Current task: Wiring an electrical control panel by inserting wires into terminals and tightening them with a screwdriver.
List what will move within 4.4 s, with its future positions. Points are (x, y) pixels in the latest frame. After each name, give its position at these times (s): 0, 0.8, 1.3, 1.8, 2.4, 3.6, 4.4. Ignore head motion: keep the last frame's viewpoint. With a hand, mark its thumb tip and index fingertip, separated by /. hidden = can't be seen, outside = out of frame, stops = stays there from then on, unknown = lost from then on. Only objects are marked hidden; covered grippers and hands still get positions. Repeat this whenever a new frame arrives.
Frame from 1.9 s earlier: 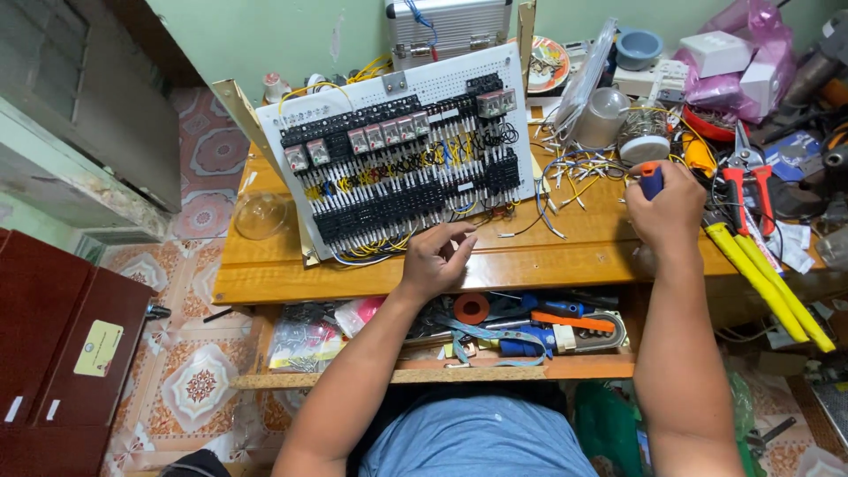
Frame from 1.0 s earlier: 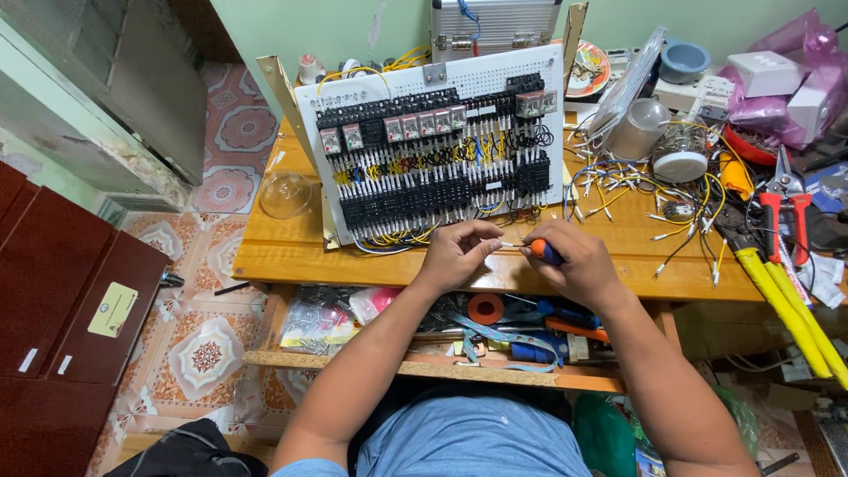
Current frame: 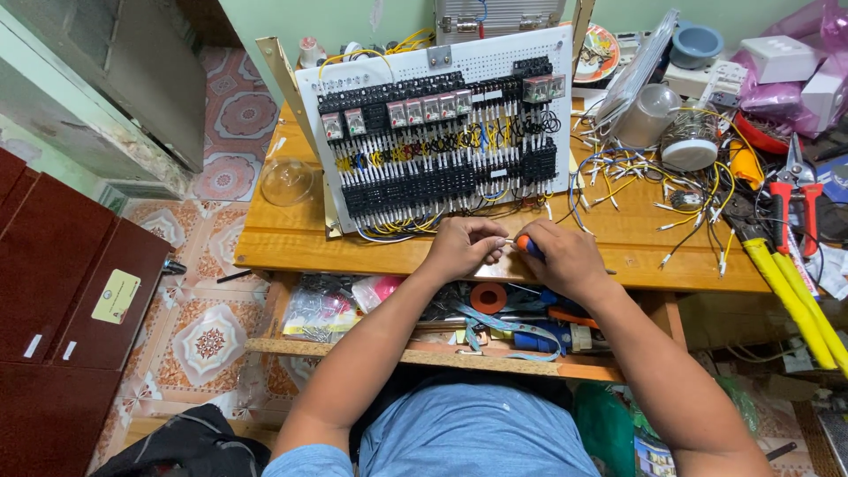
orange and blue screwdriver: (530, 246) (530, 244) (536, 241) (531, 244) (552, 230) (565, 230) (560, 232)
short black wire with white ferrules: (510, 241) (510, 242) (513, 240) (511, 242) (524, 226) stops
right hand: (524, 254)/(524, 242) (524, 253)/(524, 241) (531, 242)/(529, 233) (526, 245)/(523, 237) (544, 226)/(546, 221) (548, 219)/(548, 215) (546, 219)/(547, 215)

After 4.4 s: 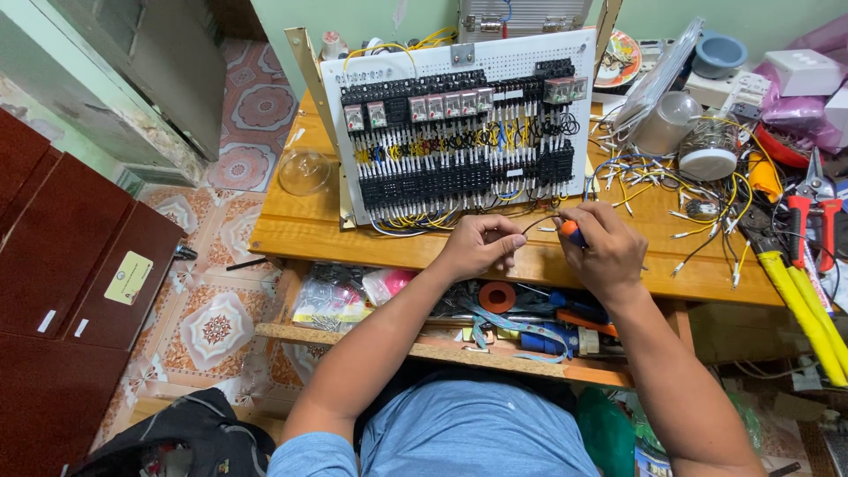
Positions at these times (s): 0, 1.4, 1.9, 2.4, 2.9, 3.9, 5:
orange and blue screwdriver: (574, 233) (595, 232) (589, 237) (584, 218) (555, 207) (364, 106) hidden
short black wire with white ferrules: (538, 221) hidden (332, 27) (346, 29) (343, 31) (349, 37) (348, 45)
left hand: (522, 241)/(524, 235) (481, 180)/(480, 172) (326, 60)/(325, 58) (339, 67)/(336, 68) (339, 69)/(336, 71) (341, 72)/(334, 76) (343, 75)/(338, 77)
right hand: (560, 220)/(562, 216) (562, 217)/(563, 214) (558, 224)/(558, 229) (544, 215)/(547, 216) (514, 210)/(517, 213) (363, 127)/(370, 97) (331, 127)/(326, 121)

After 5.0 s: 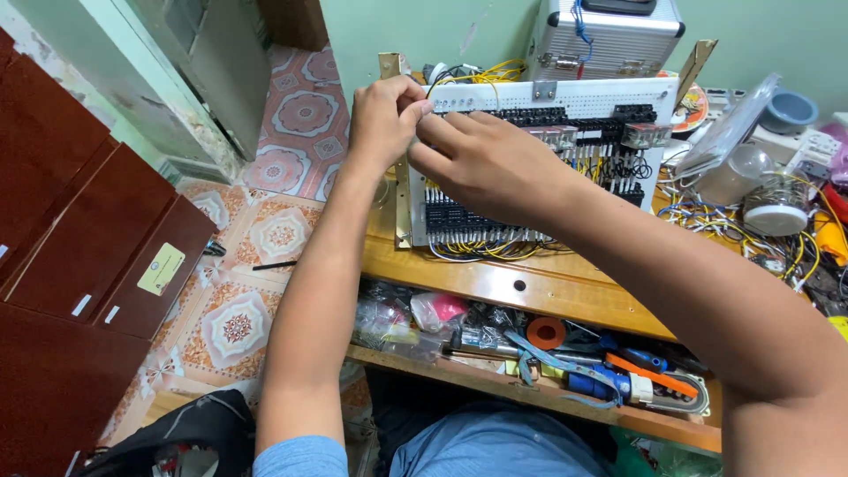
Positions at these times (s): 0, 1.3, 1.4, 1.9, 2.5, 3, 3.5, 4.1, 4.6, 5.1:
orange and blue screwdriver: hidden (445, 182) (471, 217) (590, 292) (570, 315) (567, 319) (571, 321) (574, 324) stops
left hand: (429, 104)/(424, 106) (428, 90)/(432, 76) (433, 82)/(439, 65) (458, 75)/(473, 71) (468, 100)/(460, 92) (443, 92)/(457, 104) (459, 75)/(460, 82) stops
right hand: (433, 160)/(432, 154) (451, 200)/(450, 192) (476, 233)/(474, 219) (592, 305)/(606, 292) (577, 327)/(585, 314) (573, 329)/(581, 318) (577, 329)/(586, 322) (580, 332)/(589, 325) stops

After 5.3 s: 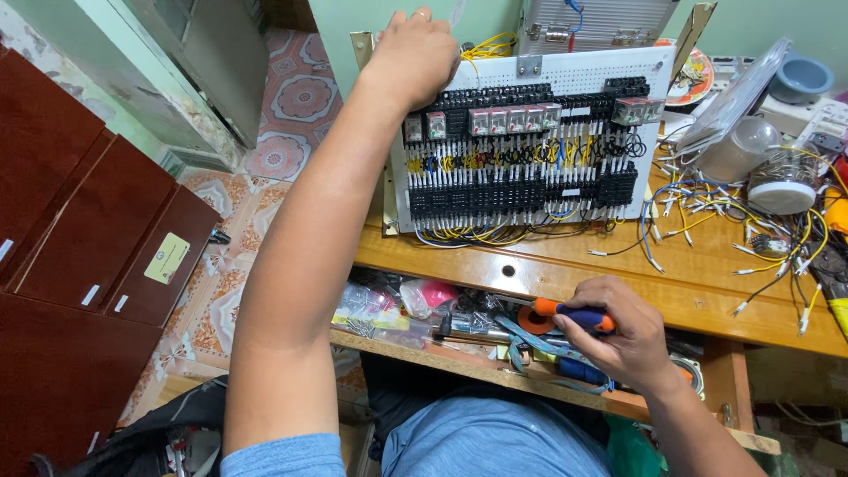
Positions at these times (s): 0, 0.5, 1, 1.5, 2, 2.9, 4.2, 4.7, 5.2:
orange and blue screwdriver: (553, 309) (557, 182) (480, 114) hidden hidden hidden (696, 208) (688, 216) (678, 219)
short black wire with white ferrules: hidden hidden hidden hidden hidden hidden (449, 61) (423, 65) (421, 68)
left hand: (444, 56)/(438, 53) (439, 52)/(443, 60) (446, 51)/(449, 58) (448, 54)/(452, 61) (444, 55)/(445, 67) (440, 58)/(440, 62) (437, 72)/(441, 66) (412, 64)/(401, 59) (408, 66)/(401, 55)
right hand: (558, 317)/(569, 308) (565, 212)/(579, 202) (485, 128)/(489, 114) (471, 123)/(463, 123) (444, 116)/(445, 95) (453, 111)/(456, 111) (736, 199)/(748, 208) (727, 201)/(732, 210) (713, 203)/(720, 209)

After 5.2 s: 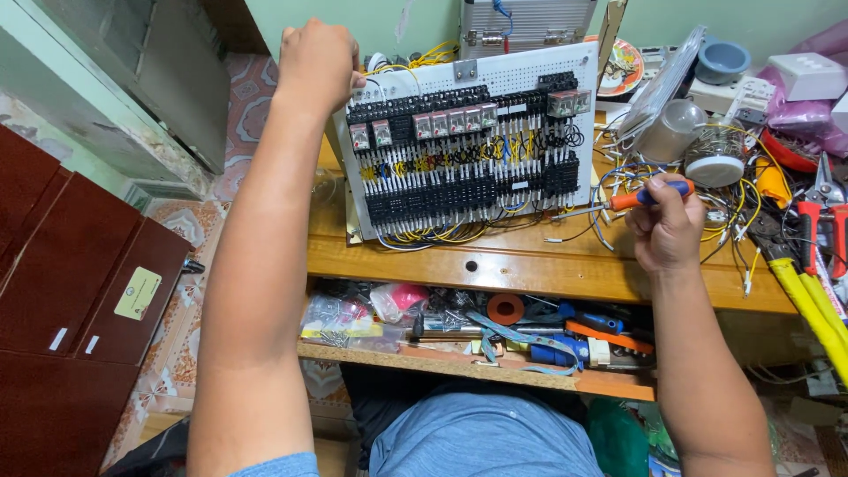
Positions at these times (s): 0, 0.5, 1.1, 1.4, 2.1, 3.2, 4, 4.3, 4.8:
orange and blue screwdriver: (625, 201) (665, 194) (752, 179) (724, 188) (674, 171) (621, 213) (607, 205) (617, 207) (570, 237)
short yellow wire with white ferrules: hidden hidden hidden hidden hidden (561, 206) (545, 190) stops
left hand: (359, 81)/(351, 71) (360, 78)/(349, 71) (361, 75)/(353, 65) (360, 65)/(353, 58) (363, 63)/(353, 61) (534, 207)/(546, 199) (510, 211)/(515, 206) (511, 216)/(519, 210) (510, 223)/(513, 212)
right hand: (654, 183)/(661, 188) (711, 162)/(691, 175) (718, 180)/(720, 173) (707, 198)/(709, 185) (689, 188)/(673, 165) (575, 214)/(574, 210) (569, 191)/(574, 189) (576, 187)/(585, 182) (535, 222)/(539, 218)

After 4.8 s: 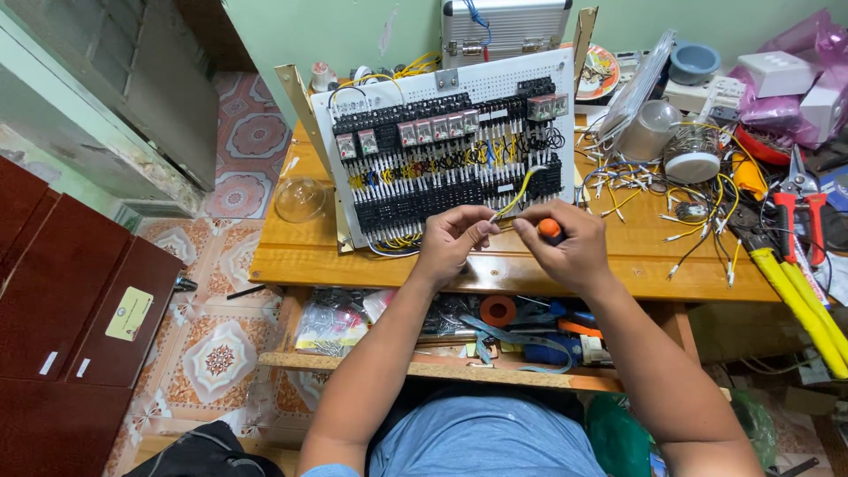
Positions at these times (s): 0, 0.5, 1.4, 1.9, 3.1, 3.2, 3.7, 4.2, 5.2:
orange and blue screwdriver: (550, 232) (542, 233) (554, 230) (542, 233) (542, 233) (541, 234) (544, 231) (541, 234) (580, 217)
short yellow wire with white ferrules: (523, 187) (535, 230) (555, 205) (554, 210) (549, 210) (548, 210) (549, 208) (552, 208) (542, 199)
left hand: (493, 223)/(496, 211) (501, 231)/(507, 221) (506, 232)/(510, 234) stops
right hand: (516, 219)/(520, 215) (505, 228)/(508, 220) (525, 214)/(523, 220) (512, 214)/(516, 225) (503, 220)/(507, 226) (503, 221)/(507, 226) (507, 217)/(509, 223) (508, 217)/(510, 221) (555, 190)/(553, 194)

